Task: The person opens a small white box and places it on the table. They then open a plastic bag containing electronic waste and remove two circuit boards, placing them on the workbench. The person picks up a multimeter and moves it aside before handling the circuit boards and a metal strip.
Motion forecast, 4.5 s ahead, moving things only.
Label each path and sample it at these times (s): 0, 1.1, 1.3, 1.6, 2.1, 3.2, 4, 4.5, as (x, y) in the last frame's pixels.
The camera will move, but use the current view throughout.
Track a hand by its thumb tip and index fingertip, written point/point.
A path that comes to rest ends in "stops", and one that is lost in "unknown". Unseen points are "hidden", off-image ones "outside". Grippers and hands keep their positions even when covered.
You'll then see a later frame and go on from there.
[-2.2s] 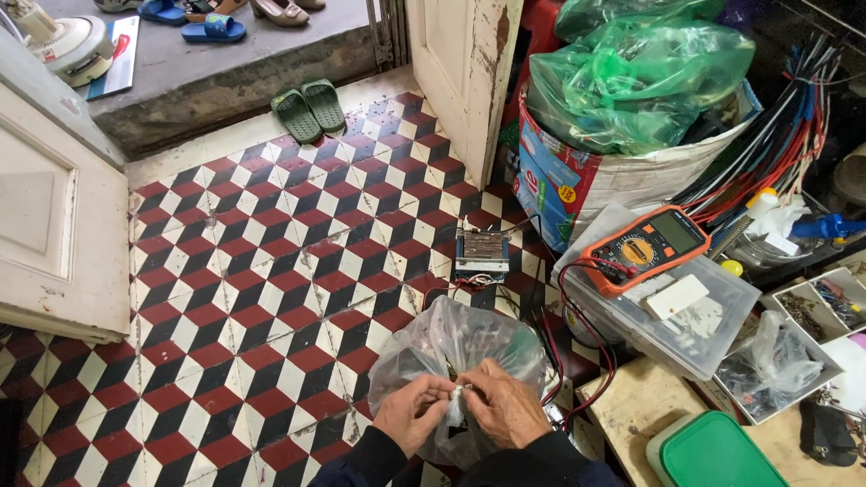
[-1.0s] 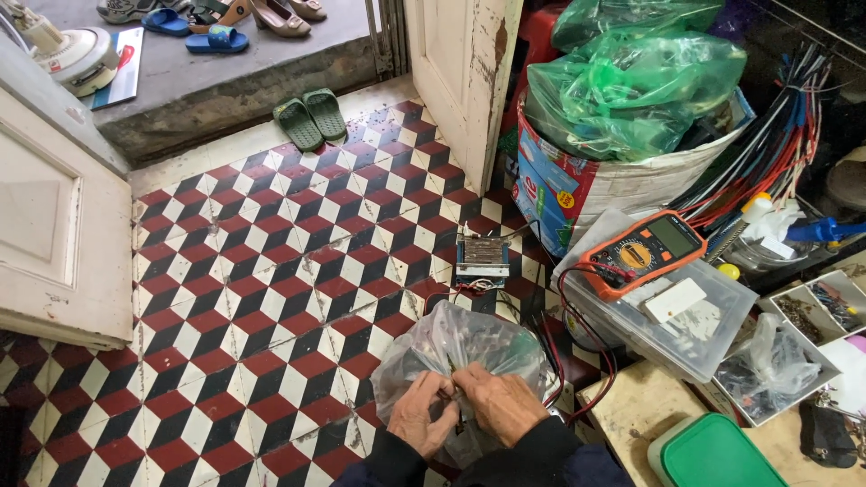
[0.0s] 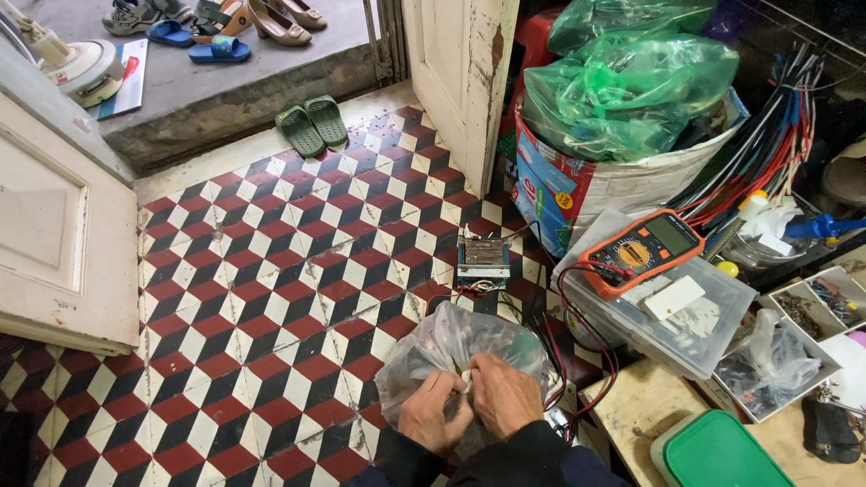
clear plastic bag of electronic scrap: (461, 371) (461, 370) (461, 373) (460, 382) (455, 381) (461, 389) (474, 398) (477, 394)
left hand: (459, 396)/(461, 393) (446, 414)/(456, 408) (463, 411)/(461, 374) (418, 371)/(414, 378) (386, 359)/(385, 377) (382, 421)/(370, 416) (513, 484)/(496, 420) (460, 412)/(450, 383)
right hand: (477, 373)/(474, 374) (485, 368)/(490, 365) (488, 379)/(481, 344) (539, 366)/(529, 350) (532, 376)/(552, 378) (552, 347)/(537, 347) (574, 383)/(552, 351) (559, 390)/(535, 360)

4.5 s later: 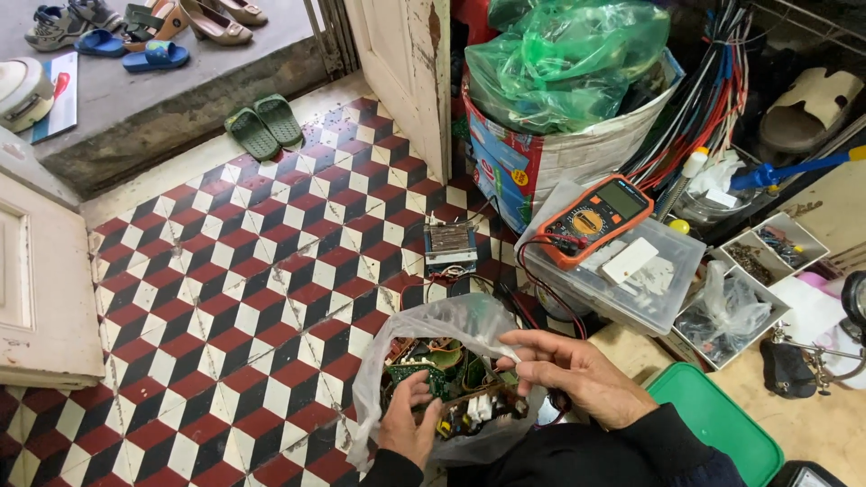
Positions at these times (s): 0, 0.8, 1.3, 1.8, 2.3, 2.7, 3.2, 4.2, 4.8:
clear plastic bag of electronic scrap: (447, 379) (456, 378) (460, 380) (459, 380) (467, 385) (448, 372) (466, 384) stops
left hand: (437, 399)/(425, 372) (481, 372)/(471, 368) (429, 383)/(428, 390) (492, 437)/(487, 392) (387, 364)/(382, 337) (411, 384)/(379, 345) (400, 349)/(386, 343) (402, 336)/(397, 329) (446, 391)/(452, 376)
right hand: (522, 365)/(499, 338) (525, 352)/(505, 325) (528, 353)/(507, 327) (535, 342)/(518, 319) (527, 329)/(499, 302) (547, 338)/(526, 315) (834, 436)/(819, 397) (791, 465)/(777, 436) (787, 458)/(772, 431)

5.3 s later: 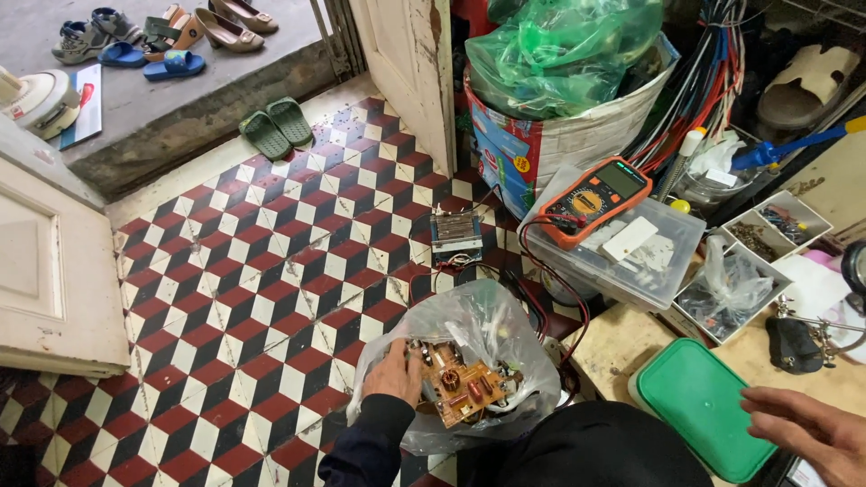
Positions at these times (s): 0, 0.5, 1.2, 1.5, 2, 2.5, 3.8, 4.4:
clear plastic bag of electronic scrap: (463, 365) (463, 365) (451, 350) (450, 341) (445, 346) (449, 346) (462, 353) (462, 353)
brown circuit board with heatsink: (463, 387) (457, 384) (414, 358) (403, 357) (390, 366) (362, 382) (414, 282) (484, 222)
left hand: (415, 354)/(408, 354) (453, 316)/(441, 304) (420, 327)/(406, 304) (408, 326)/(385, 289) (398, 341)/(388, 301) (372, 391)/(363, 335) (418, 283)/(392, 252) (386, 244)/(381, 225)
right hand: (757, 420)/(744, 392) (518, 419)/(495, 382) (514, 414)/(523, 398) (529, 330)/(525, 315) (491, 360)/(484, 366) (500, 302)/(488, 304) (491, 320)/(474, 285) (522, 254)/(508, 273)

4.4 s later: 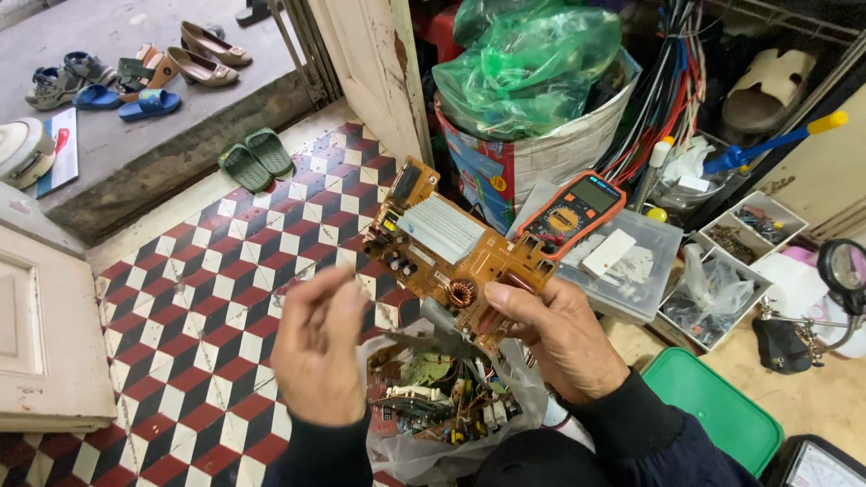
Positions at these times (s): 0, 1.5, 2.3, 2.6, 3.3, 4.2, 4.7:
brown circuit board with heatsink: (457, 254) (785, 427) (791, 458) stops
green circuit board with ribbon cable: hidden (685, 369) (670, 360) (709, 426) (709, 426) (709, 426) hidden
black analog multimeter: (816, 465) (816, 465) (816, 465) outside outside outside outside
left hand: (352, 295)/(347, 274) (671, 348)/(659, 342) (667, 346)/(650, 305) (666, 345)/(648, 311) outside outside outside
right hand: (490, 293)/(479, 312) (827, 466)/(797, 437) outside outside outside outside outside

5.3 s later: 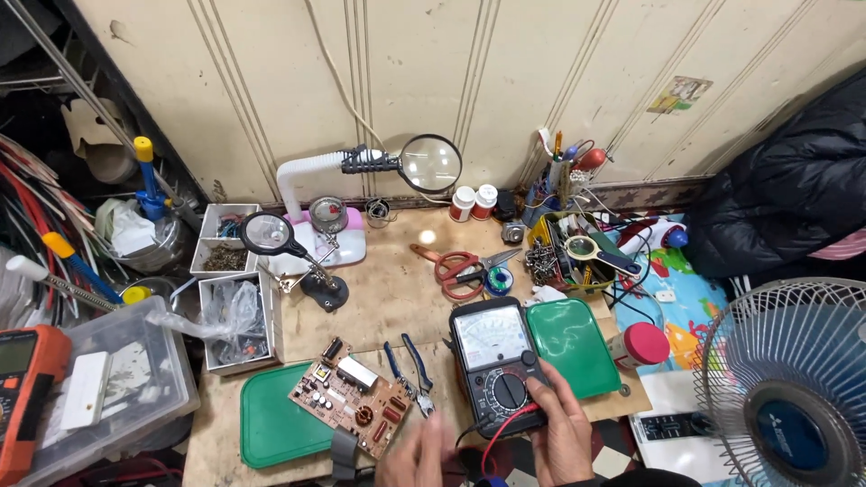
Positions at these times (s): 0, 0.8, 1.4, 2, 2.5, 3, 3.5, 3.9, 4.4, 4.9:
brown circuit board with heatsink: (352, 396) (352, 396) (352, 396) (352, 396) (352, 396) (352, 396) (356, 403) (364, 402) (387, 405) (379, 385)
black analog multimeter: (499, 365) (578, 378) (610, 397) (602, 383) (586, 358) (586, 348) stops
left hand: (442, 406)/(436, 406) (606, 442)/(557, 379) (625, 469)/(577, 389) (600, 430)/(557, 386) unknown
right hand: (531, 383)/(539, 361) (658, 398)/(631, 359) (598, 428)/(645, 370) (586, 429)/(645, 361) (570, 386)/(623, 341) (620, 396)/(622, 381) (405, 412)/(417, 408) (387, 413)/(389, 414) (422, 414)/(421, 416) (419, 403)/(416, 400)

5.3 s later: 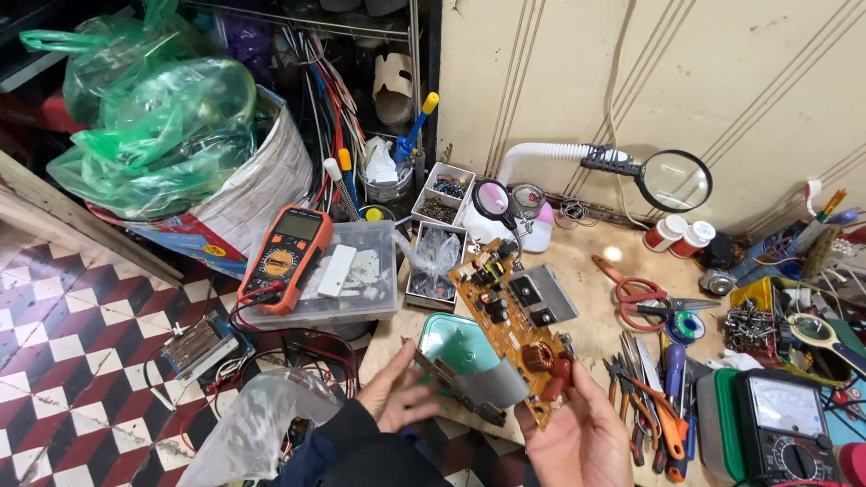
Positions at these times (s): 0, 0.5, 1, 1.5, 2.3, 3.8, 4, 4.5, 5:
brown circuit board with heatsink: (517, 325) (502, 356) (477, 364) (492, 372) (577, 364) stops
green circuit board with ribbon cable: (457, 386) (392, 393) (403, 375) (414, 376) (486, 384) (463, 404) (462, 410) (460, 407) (465, 413)
blue-handled pliers: (567, 377) (567, 377) (567, 377) (608, 383) (663, 383) stops
shallow box with green lid: (465, 354) (465, 354) (465, 354) (465, 354) (557, 357) stops
left hand: (409, 350)/(417, 345) (397, 367)/(369, 371) (421, 350)/(379, 349) (434, 353)/(399, 355) (503, 350)/(472, 344) (454, 380)/(430, 378) (455, 400)/(451, 385) (465, 422)/(467, 405) (474, 428)/(480, 402)
right hand: (578, 368)/(567, 361) (537, 381)/(535, 361) (536, 375)/(531, 375) (577, 403)/(595, 389) (619, 392)/(623, 393) (527, 404)/(529, 399) (524, 403)/(522, 401) (488, 417)/(484, 410) (493, 419)/(491, 425)

